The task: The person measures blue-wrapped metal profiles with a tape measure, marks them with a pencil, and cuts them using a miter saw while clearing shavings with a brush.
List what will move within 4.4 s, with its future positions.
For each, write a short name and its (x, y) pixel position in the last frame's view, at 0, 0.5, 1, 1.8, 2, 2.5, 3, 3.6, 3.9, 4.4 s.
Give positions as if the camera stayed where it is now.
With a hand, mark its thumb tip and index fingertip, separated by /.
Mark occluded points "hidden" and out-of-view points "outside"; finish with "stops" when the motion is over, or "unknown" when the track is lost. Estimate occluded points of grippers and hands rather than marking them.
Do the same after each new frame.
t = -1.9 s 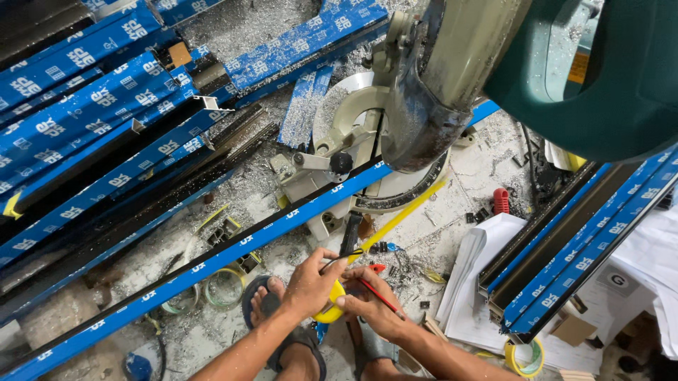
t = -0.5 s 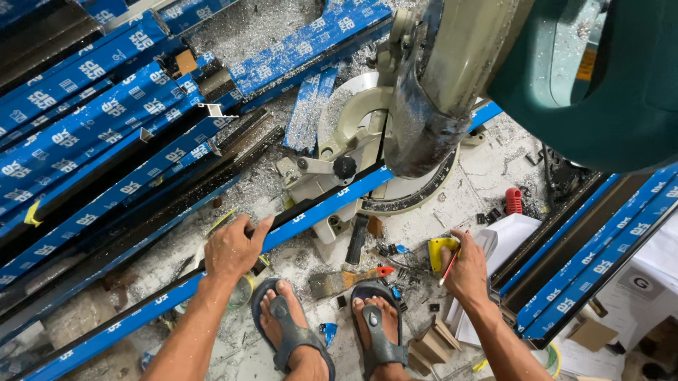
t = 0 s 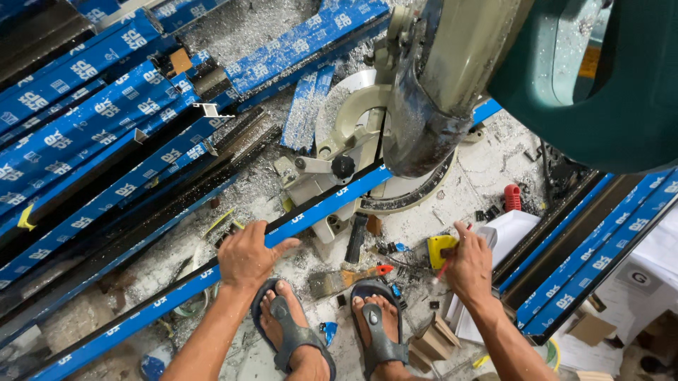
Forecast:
red pencil: (445, 267) (414, 273) stops
long blue-wrapped metal profile: (222, 265) (216, 265) (220, 248) (223, 247) (226, 247) (208, 255) (181, 266) (154, 277) stops
Makita miter saw with green handle: (464, 85) (464, 85) (464, 85) (464, 85) (464, 85) (464, 85) (450, 87) (412, 113) (421, 110) (425, 110)
left hand: (301, 247)/(264, 228) (320, 222)/(281, 202) (313, 204)/(285, 186) (319, 193)/(286, 182) (314, 197)/(285, 184) (317, 195)/(286, 169) (313, 196)/(286, 168) (312, 191)/(289, 182) stops
right hand: (451, 250)/(455, 227) (447, 206)/(459, 175) (401, 131)/(426, 108) (411, 117)/(448, 92) (412, 118)/(452, 93) outside (476, 165)/outside (423, 220)/(483, 188) (430, 222)/(492, 187) (427, 221)/(489, 190)

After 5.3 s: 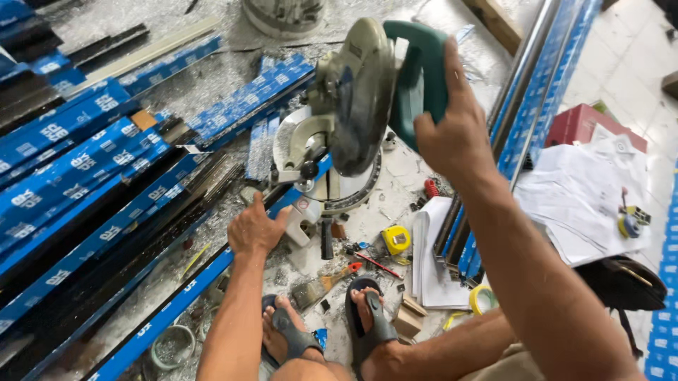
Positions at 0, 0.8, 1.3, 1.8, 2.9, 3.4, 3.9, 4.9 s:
long blue-wrapped metal profile: (207, 275) (191, 290) (183, 296) (190, 290) (181, 300) (164, 315) (187, 293) (225, 260)
Makita miter saw with green handle: (376, 101) (380, 80) (380, 80) (380, 80) (369, 120) (366, 126) stops
right hand: (424, 116)/(451, 38) (321, 195)/(318, 184) (298, 181)/(314, 171) (299, 179)/(315, 171) (403, 154)/(427, 91) (390, 180)/(420, 133) (393, 183)/(422, 135) (388, 189)/(414, 144)

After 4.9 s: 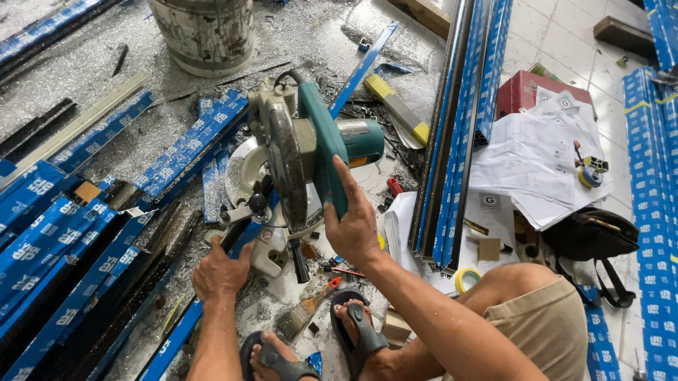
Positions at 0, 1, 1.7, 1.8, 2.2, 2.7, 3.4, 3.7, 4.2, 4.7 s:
long blue-wrapped metal profile: (196, 309) (197, 308) (197, 306) (197, 307) (194, 309) (188, 321) (206, 290) (207, 273) (199, 297) (185, 311)
short blue and black metal profile piece: hidden hidden hidden hidden (356, 91) (356, 91) (350, 91) (366, 116) (393, 125) (382, 135)
Makita miter saw with green handle: (300, 150) (299, 157) (300, 156) (299, 156) (298, 161) (297, 114) (295, 96) stops
left hand: (248, 247)/(219, 245) (249, 245)/(222, 245) (250, 245)/(221, 246) (251, 245)/(222, 245) (250, 245)/(221, 243) (251, 245)/(214, 235) (238, 244)/(218, 244) (225, 261)/(209, 274) (207, 275)/(203, 302) (210, 277)/(203, 297)
right hand: (329, 204)/(337, 158) (326, 221)/(337, 187) (325, 225)/(336, 194) (325, 226)/(336, 196) (324, 228)/(333, 201) (315, 116)/(328, 30) (306, 149)/(322, 149) (358, 162)/(365, 155) (372, 199)/(385, 184) (267, 218)/(262, 182)

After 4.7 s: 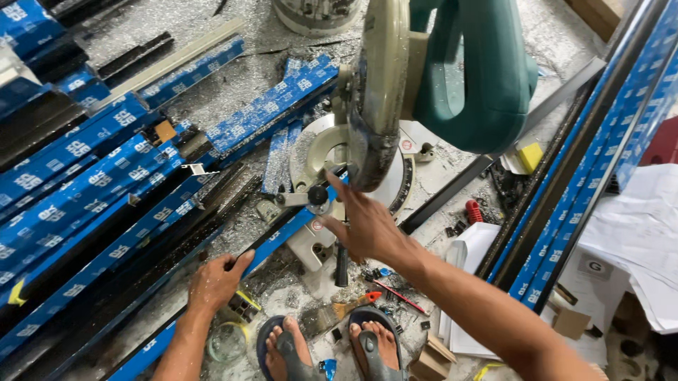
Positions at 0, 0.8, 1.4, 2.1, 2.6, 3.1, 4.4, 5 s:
long blue-wrapped metal profile: (219, 282) (231, 293) (236, 299) (245, 288) (246, 294) (232, 282) (229, 282) (227, 282)
left hand: (250, 256)/(240, 270) (268, 280)/(246, 269) (273, 288)/(253, 285) (273, 279)/(266, 289) (280, 285)/(258, 284) (294, 243)/(270, 221) (302, 242)/(277, 226) (302, 240)/(277, 224)
right hand: (322, 220)/(329, 178) (300, 258)/(288, 252) (286, 270)/(291, 248) (268, 284)/(263, 261) (276, 276)/(266, 264) (309, 263)/(304, 234) (309, 249)/(311, 227) (307, 247)/(308, 224)

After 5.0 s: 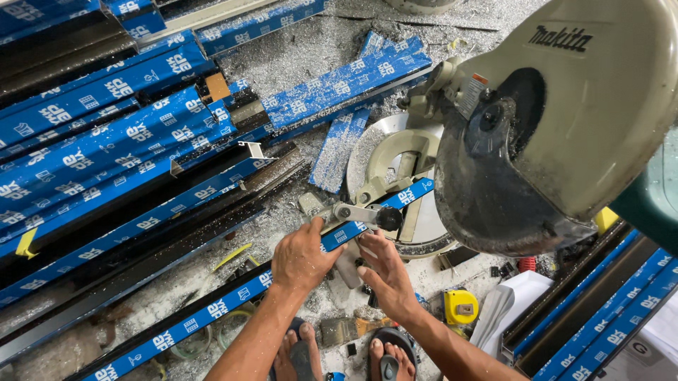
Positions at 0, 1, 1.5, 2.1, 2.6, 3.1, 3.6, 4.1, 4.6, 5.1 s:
long blue-wrapped metal profile: (260, 280) (290, 262) (295, 256) (303, 248) (272, 272) (264, 275) (277, 268) (271, 272) (270, 275) (267, 277)
Makita miter saw with green handle: (546, 132) (546, 132) (546, 132) (546, 132) (546, 132) (546, 141) (504, 188) (484, 193) stops
left hand: (345, 248)/(321, 223) (351, 244)/(320, 223) (353, 246)/(318, 211) (352, 245)/(318, 212) (347, 246)/(317, 219) (348, 245)/(317, 210) (346, 243)/(314, 216) stops
right hand: (361, 269)/(362, 239) (394, 247)/(399, 243) (369, 215)/(401, 200) (393, 220)/(391, 208) (520, 252)/(540, 212) outside (542, 318)/(662, 275) (515, 314)/(615, 290) (511, 313)/(609, 293) (506, 312)/(601, 293)

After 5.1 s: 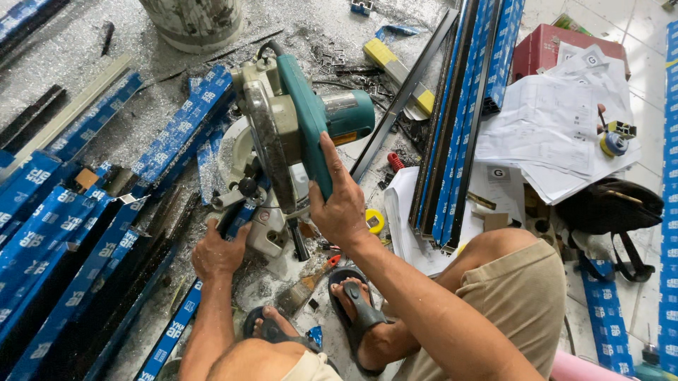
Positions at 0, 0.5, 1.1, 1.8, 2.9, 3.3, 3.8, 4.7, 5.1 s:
long blue-wrapped metal profile: (201, 286) (201, 286) (200, 286) (199, 286) (188, 304) (184, 308) (184, 306) (190, 298) (193, 300)
Makita miter saw with green handle: (282, 129) (282, 132) (285, 138) (284, 140) (239, 136) (175, 101) (65, 96) stops
right hand: (314, 186)/(327, 137) (313, 188)/(327, 143) (313, 199)/(328, 161) (313, 202)/(326, 168) (300, 143)/(311, 81) (272, 50)/outside (337, 56)/(332, 54) (221, 137)/(210, 143) (217, 30)/outside

